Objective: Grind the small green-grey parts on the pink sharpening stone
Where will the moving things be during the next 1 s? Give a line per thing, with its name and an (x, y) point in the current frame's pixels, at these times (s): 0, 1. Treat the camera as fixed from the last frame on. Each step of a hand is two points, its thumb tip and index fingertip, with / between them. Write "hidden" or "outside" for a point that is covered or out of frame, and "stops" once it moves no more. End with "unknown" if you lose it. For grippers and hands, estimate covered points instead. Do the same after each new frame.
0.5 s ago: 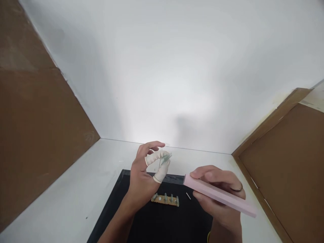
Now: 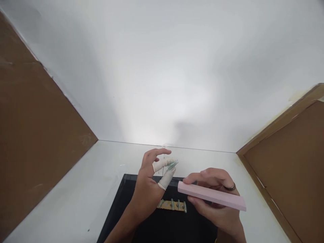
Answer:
small green-grey nail tip: (172, 166) (173, 179)
long pink sharpening stone: (212, 195) (223, 179)
left hand: (170, 165)/(175, 163) (173, 181)/(174, 183)
right hand: (190, 195)/(205, 179) (198, 180)/(209, 164)

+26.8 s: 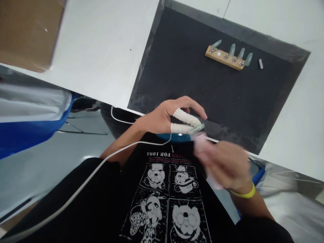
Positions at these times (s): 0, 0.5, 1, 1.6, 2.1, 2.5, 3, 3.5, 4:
small green-grey nail tip: (198, 128) (202, 129) (207, 131) (212, 115) (211, 117) (215, 102) (213, 93) (215, 95) (217, 93)
long pink sharpening stone: hidden hidden (231, 178) (256, 148) (268, 164) (282, 142) (296, 141) (270, 131) (276, 119)
left hand: (196, 134)/(202, 135) (199, 134)/(205, 136) (205, 135)/(211, 138) (211, 122)/(214, 121) (210, 122)/(215, 119) (214, 108)/(216, 106) (215, 101)/(216, 97) (217, 103)/(217, 98) (217, 101)/(218, 98)

